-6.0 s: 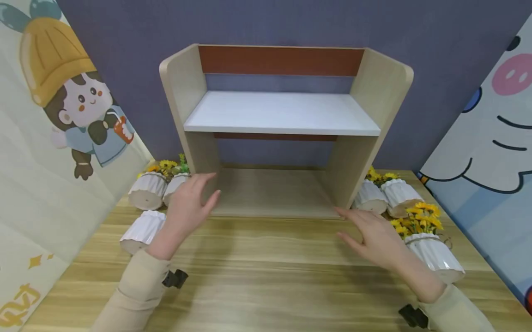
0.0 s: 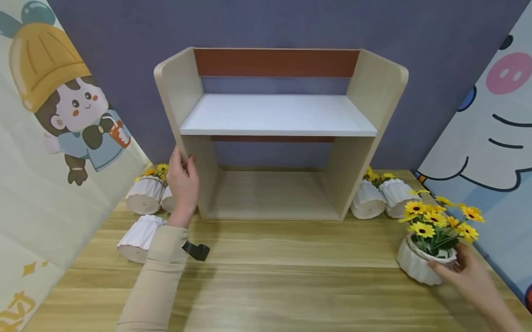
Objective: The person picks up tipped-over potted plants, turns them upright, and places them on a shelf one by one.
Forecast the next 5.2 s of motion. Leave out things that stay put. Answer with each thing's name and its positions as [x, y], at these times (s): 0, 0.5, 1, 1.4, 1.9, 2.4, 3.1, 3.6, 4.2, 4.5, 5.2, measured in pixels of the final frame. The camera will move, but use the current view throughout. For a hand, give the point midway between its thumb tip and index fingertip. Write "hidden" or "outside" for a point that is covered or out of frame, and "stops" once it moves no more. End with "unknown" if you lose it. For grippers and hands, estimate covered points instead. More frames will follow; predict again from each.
white ribbed pot with yellow flowers: [429, 248] [431, 248] [433, 249] [435, 249] [423, 226] [409, 227] [365, 196] [344, 179] [318, 152] [302, 138] [277, 104]

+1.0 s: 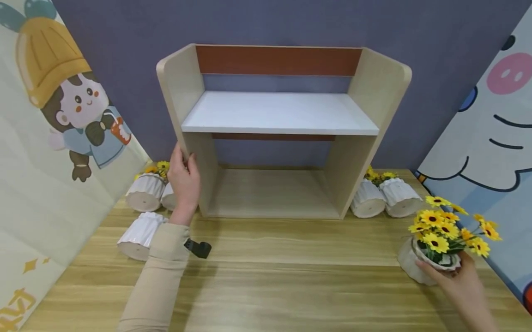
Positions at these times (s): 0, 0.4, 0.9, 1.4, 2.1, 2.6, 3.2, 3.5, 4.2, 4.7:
white ribbed pot with yellow flowers: [433, 248] [434, 248] [423, 225] [409, 225] [366, 194] [345, 177] [320, 150] [304, 136] [279, 102] [264, 93]

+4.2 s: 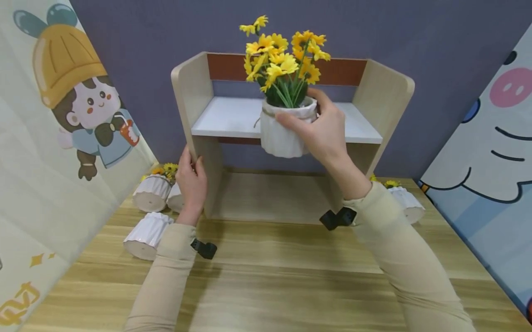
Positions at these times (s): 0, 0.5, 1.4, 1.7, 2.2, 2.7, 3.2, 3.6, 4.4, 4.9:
white ribbed pot with yellow flowers: [286, 108] [272, 99] [242, 97] [239, 91] [236, 88] stops
right hand: [292, 101] [276, 94] [245, 91] [242, 84] [240, 80] [237, 80] [236, 78] [237, 78] [242, 82] [255, 97]

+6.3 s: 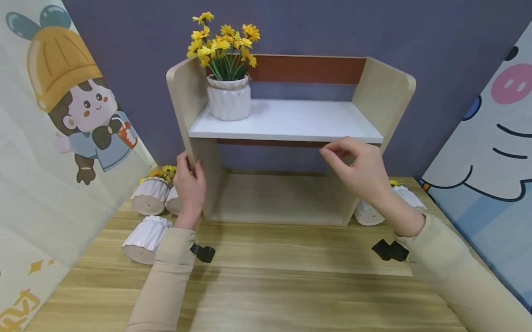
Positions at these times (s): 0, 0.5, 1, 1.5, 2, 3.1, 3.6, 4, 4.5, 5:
white ribbed pot with yellow flowers: [367, 212] [367, 212] [367, 212] [367, 212] [370, 201] [371, 204] [374, 200] [377, 204] [386, 213] [392, 220]
right hand: [326, 151] [363, 163] [385, 168] [390, 180] [378, 188] [365, 190] [379, 198] [386, 206] [397, 213] [405, 225]

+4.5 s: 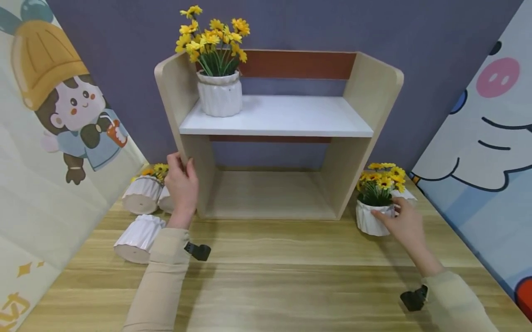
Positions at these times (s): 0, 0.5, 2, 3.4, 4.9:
white ribbed pot with yellow flowers: [376, 205] [380, 211] [376, 210] [364, 201] [334, 112]
right hand: [387, 205] [395, 217] [389, 213] [374, 197] [343, 113]

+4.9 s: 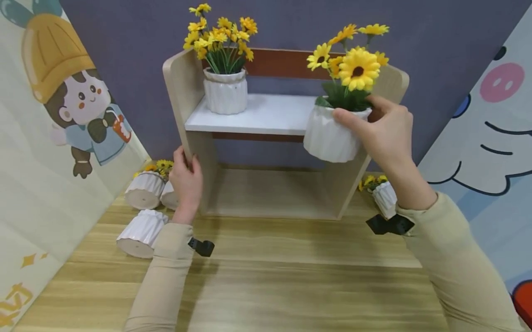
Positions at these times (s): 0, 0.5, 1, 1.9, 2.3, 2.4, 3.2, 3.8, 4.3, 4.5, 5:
white ribbed pot with yellow flowers: [341, 113] [323, 93] [303, 90] [281, 83] [274, 80] stops
right hand: [349, 113] [333, 90] [307, 80] [285, 73] [278, 68] [277, 68] [282, 73] [297, 80] [317, 99] [328, 107] [354, 125]

